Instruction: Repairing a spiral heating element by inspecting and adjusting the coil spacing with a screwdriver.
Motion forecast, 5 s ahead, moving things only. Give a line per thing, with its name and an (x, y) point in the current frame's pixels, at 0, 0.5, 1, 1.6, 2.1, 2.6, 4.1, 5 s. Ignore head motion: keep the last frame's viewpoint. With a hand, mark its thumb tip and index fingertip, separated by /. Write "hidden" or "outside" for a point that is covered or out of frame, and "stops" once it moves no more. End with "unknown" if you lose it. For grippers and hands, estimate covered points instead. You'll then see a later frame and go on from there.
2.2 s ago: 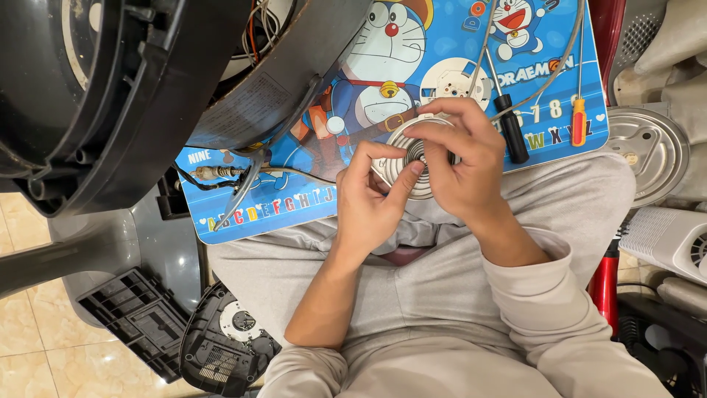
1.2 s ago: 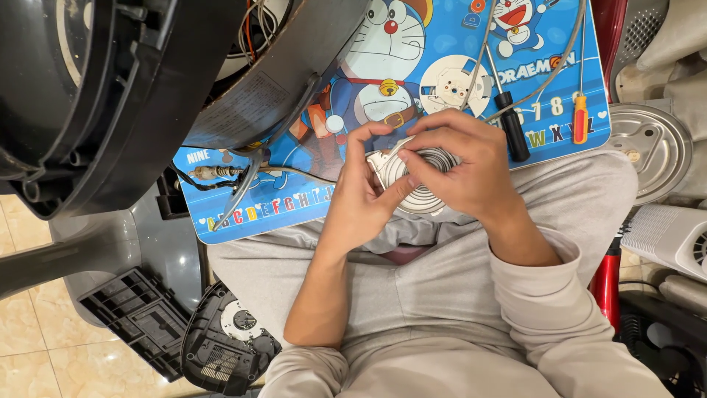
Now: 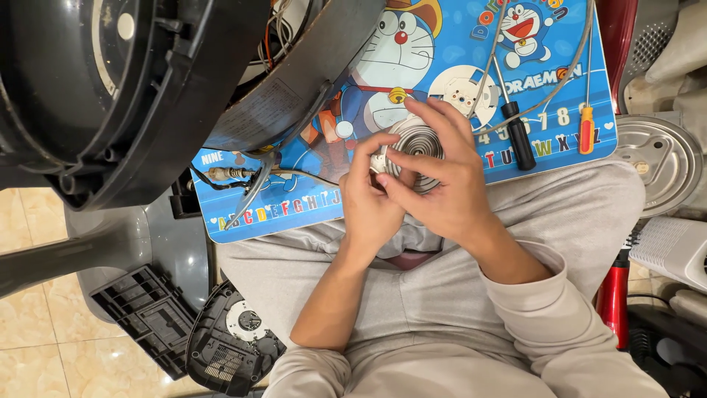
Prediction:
left hand: (410, 161)/(402, 137) (411, 167)/(409, 143) (413, 167)/(419, 147) (414, 155)/(405, 128) (420, 156)/(389, 116) (426, 194)/(380, 110) (377, 163)/(380, 113) (379, 158)/(381, 110)
right hand: (380, 173)/(386, 156) (387, 178)/(382, 163) (389, 183)/(386, 169) (387, 177)/(381, 163) (390, 179)/(380, 162) (394, 187)/(381, 179) (394, 180)/(382, 175) (392, 179)/(389, 175)

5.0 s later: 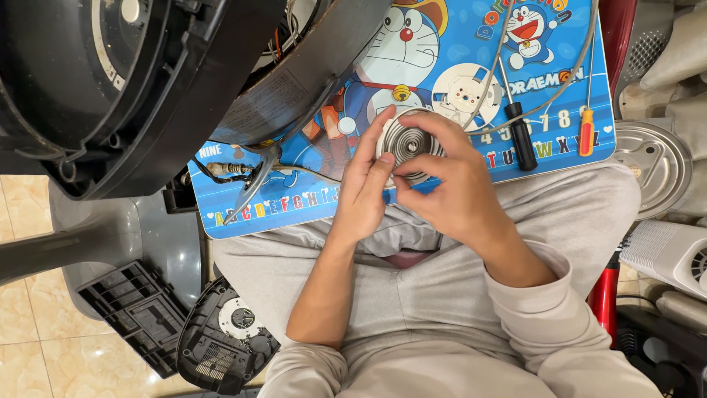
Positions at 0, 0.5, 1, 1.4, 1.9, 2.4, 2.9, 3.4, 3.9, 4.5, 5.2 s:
spiral metal coil in white round housing: (411, 146) (403, 146) (400, 147) (397, 154) (391, 153) (385, 143) (391, 142) (390, 141) (393, 144) (421, 155) (422, 158)
left hand: (384, 154)/(388, 106) (386, 147)/(377, 101) (377, 144)/(377, 105) (400, 157)/(391, 119) (399, 160)/(388, 126) (387, 146)/(367, 116) (390, 149)/(368, 123) (390, 148)/(369, 124) (394, 152)/(372, 128) (420, 162)/(407, 146) (425, 164)/(410, 138)
right hand: (397, 175)/(395, 171) (403, 172)/(397, 171) (408, 179)/(407, 180) (410, 184)/(409, 186) (415, 193)/(412, 181) (459, 165)/(453, 160) (501, 107)/(520, 93) (580, 76)/(602, 68) outside/(695, 83) (578, 83)/(579, 76) (524, 96)/(536, 88)

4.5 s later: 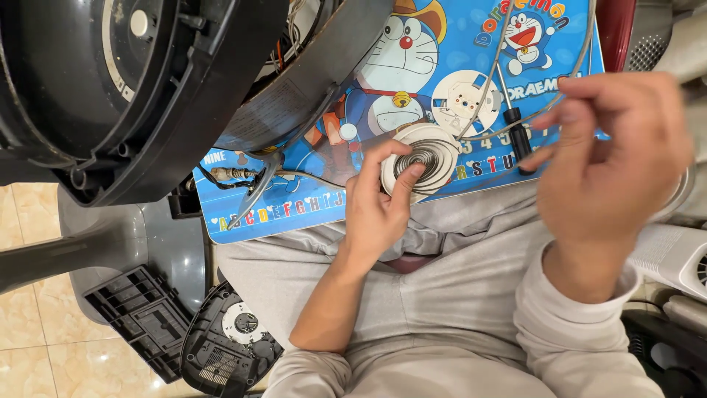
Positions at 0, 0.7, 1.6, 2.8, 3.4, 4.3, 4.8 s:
left hand: (419, 168)/(406, 152) (424, 169)/(409, 143) (428, 174)/(426, 140) (425, 171)/(430, 143) (425, 174)/(433, 142) (413, 166)/(415, 134) (410, 159)/(408, 127)
right hand: (572, 90)/(572, 83) (521, 102)/(532, 94) (459, 145)/(450, 134) (457, 147)/(442, 134) (454, 155)/(477, 94) (408, 171)/(392, 182) (398, 186)/(390, 194)

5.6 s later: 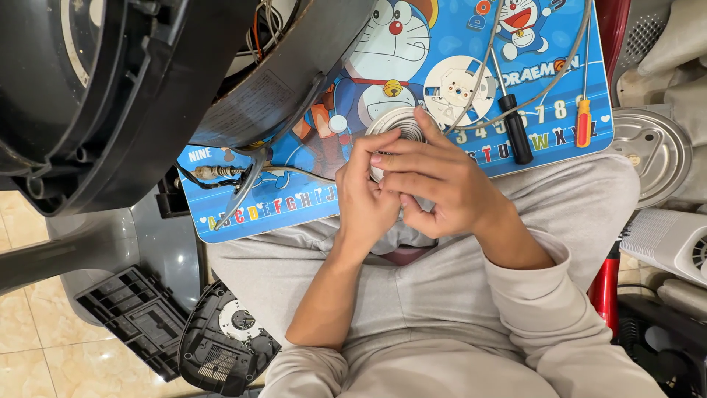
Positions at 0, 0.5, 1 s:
left hand: (392, 161)/(398, 134) (394, 163)/(390, 128) (413, 182)/(391, 135)
right hand: (396, 187)/(386, 191) (383, 197)/(384, 188) (401, 188)/(396, 181)

